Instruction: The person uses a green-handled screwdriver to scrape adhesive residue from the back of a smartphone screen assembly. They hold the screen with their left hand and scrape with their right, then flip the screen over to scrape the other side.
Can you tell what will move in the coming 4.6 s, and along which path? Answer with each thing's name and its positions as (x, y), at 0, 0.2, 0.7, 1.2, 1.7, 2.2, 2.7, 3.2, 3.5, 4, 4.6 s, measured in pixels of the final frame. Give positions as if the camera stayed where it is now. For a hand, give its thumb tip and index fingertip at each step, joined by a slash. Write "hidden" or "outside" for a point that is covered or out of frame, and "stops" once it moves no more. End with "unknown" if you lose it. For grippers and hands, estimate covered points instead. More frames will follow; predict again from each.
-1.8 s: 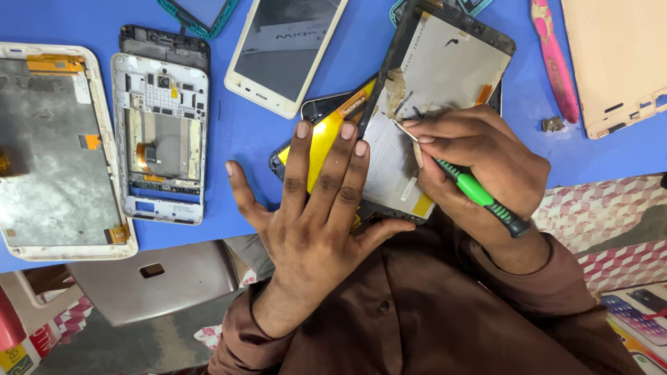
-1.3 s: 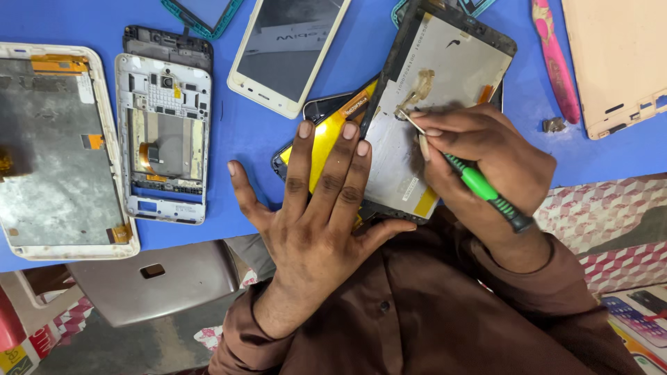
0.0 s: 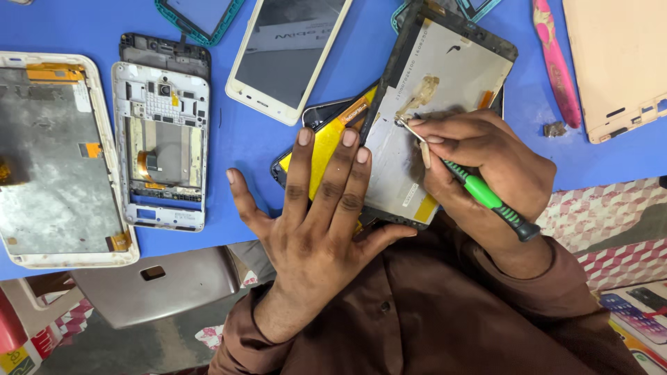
green-handled screwdriver: (474, 186) (473, 186) (472, 185) (479, 180) (468, 183) (480, 174) (489, 184) (507, 177) (482, 189) (479, 184) (482, 180)
tan strip of adhesive tape: (422, 95) (422, 94) (426, 96) (427, 97) (425, 96) (427, 90) (420, 108) (428, 110) (426, 109) (425, 113) (423, 115)
right hand: (416, 141)/(440, 146) (418, 141)/(440, 143) (425, 145)/(439, 137) (424, 148)/(442, 144) (418, 142)/(437, 140) (414, 111)/(428, 104) (432, 142)/(448, 148) (448, 148)/(464, 140) (427, 147)/(446, 150) (421, 140)/(437, 142) (423, 152)/(438, 146)

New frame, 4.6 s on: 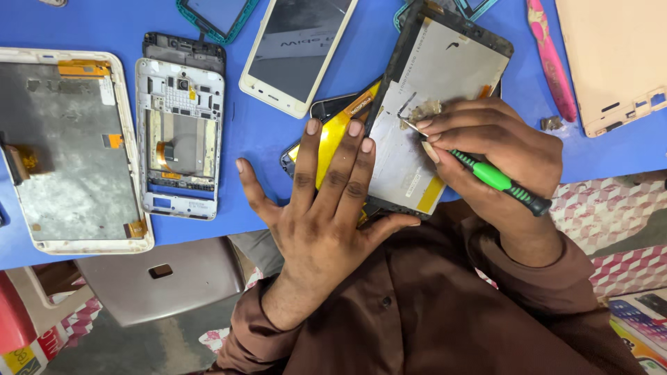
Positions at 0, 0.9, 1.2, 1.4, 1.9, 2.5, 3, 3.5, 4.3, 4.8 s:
tan strip of adhesive tape: (425, 110) (431, 106) (426, 103) (419, 98) (418, 95) (422, 84) (426, 84) (424, 85) (425, 82) (425, 77)
right hand: (426, 145)/(439, 138) (426, 139)/(442, 136) (429, 148)/(443, 141) (421, 143)/(442, 141) (421, 137)/(439, 133) (423, 120)/(438, 112) (432, 136)/(449, 134) (422, 133)/(439, 126) (424, 133)/(440, 129) (435, 124)/(444, 120)

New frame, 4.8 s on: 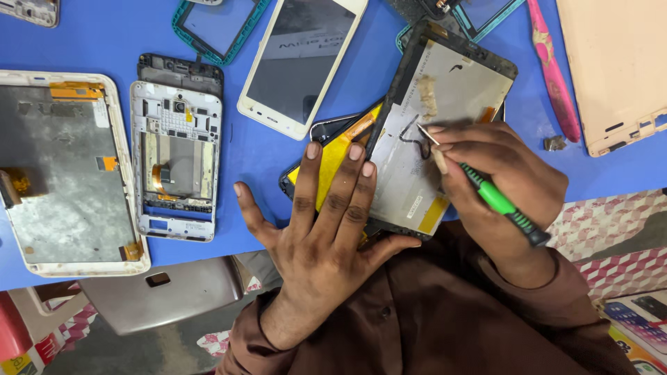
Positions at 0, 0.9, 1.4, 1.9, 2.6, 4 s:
green-handled screwdriver: (487, 191) outside outside outside outside outside
tan strip of adhesive tape: (427, 97) (602, 163) (610, 193) (590, 162) (565, 124) (565, 124)
left hand: (419, 239)/(367, 163) (428, 252)/(368, 171) (443, 258)/(380, 178) (444, 267)/(385, 183) (391, 249)/(339, 194) (444, 245)/(390, 162)
right hand: (437, 148)/(447, 146) outside/(662, 179) outside outside outside/(648, 131) outside

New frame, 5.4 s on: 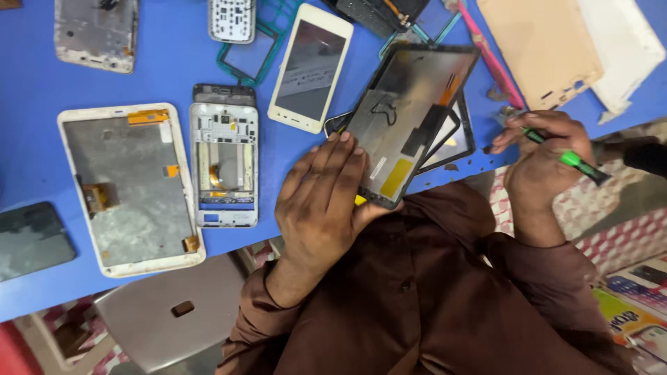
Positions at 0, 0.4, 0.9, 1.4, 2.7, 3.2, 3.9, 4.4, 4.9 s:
green-handled screwdriver: (559, 151) (576, 162) (485, 113) hidden (539, 125) (520, 143) (531, 132) (540, 143) (543, 145)
silver-backed screen assembly with black squiggle: (406, 120) (331, 106) (70, 275) (128, 223) (130, 193) (116, 191) stops
screen assembly with wide yellow tape and green dot: (355, 160) (355, 160) (355, 160) (355, 160) (355, 160) (355, 160) (361, 147) (350, 148) (374, 157)
left hand: (399, 202)/(359, 151) (273, 181)/(263, 168) (86, 369)/(53, 363) (147, 268)/(135, 269) (204, 257)/(157, 240) (381, 242)/(325, 177) (305, 192)/(297, 178) (296, 201)/(286, 188) (354, 207)/(362, 196)
right hand: (564, 142)/(540, 124) (573, 158)/(551, 135) (513, 140)/(499, 131) (505, 132)/(494, 121) (589, 140)/(525, 89) (508, 136)/(503, 105) (552, 126)/(509, 103) (596, 154)/(506, 105) (594, 151)/(511, 118)

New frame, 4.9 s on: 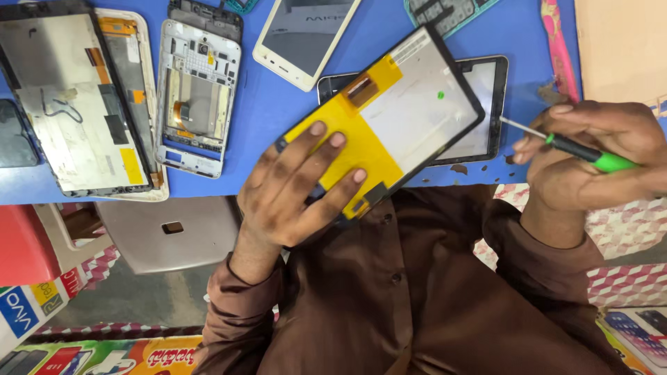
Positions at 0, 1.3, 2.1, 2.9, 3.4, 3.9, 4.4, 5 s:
green-handled screwdriver: (596, 157) (523, 138) (542, 144) (513, 161) (519, 150) (516, 148) (528, 144) (466, 181)
screen assembly with wide yellow tape and green dot: (381, 125) (392, 102) (396, 109) (397, 107) (394, 101) stops
left hand: (345, 180)/(357, 169) (369, 199)/(357, 153) (337, 160)/(320, 126) (379, 221)/(343, 113) (368, 196)/(370, 124) (369, 188)/(368, 127) (370, 189)/(369, 126) (375, 206)/(360, 124)
right hand: (664, 179)/(566, 115) (479, 112)/(494, 100) (497, 119)/(503, 114) (467, 138)/(481, 125) (476, 117)/(490, 115) (470, 119)/(480, 117) (483, 115)/(494, 118) (410, 177)/(428, 150)

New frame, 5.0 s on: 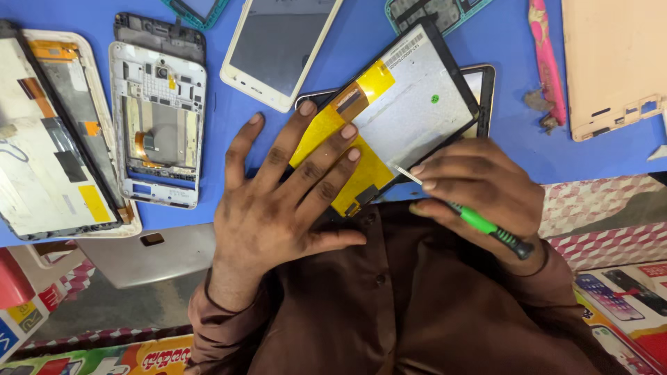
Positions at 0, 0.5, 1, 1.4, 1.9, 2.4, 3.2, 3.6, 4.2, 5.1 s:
green-handled screwdriver: (469, 216) (461, 224) (461, 224) (461, 224) (498, 214) (550, 223) (655, 210) (618, 216) (581, 211) hidden
tan strip of adhesive tape: (536, 100) (536, 100) (536, 100) (536, 100) (536, 100) (536, 100) (600, 158) hidden hidden hidden
small dark clump of adhesive: (549, 123) (549, 123) (549, 123) (549, 123) (549, 123) (549, 123) (549, 123) (556, 165) hidden hidden
left hand: (372, 238)/(352, 152) (366, 231)/(354, 152) (364, 228)/(352, 155) (366, 224)/(354, 154) (367, 224)/(355, 151) (370, 226)/(350, 152) (373, 224)/(351, 149) (378, 224)/(353, 147) (376, 222)/(341, 149) (381, 230)/(347, 148)
right hand: (409, 207)/(428, 182) (405, 221)/(423, 185) (409, 192)/(430, 187) (405, 198)/(427, 189) (447, 245)/(448, 185) (576, 283)/(489, 196) (617, 174)/(631, 178) (591, 186)/(594, 180) (569, 192)/(561, 185) (418, 186)/(418, 182)

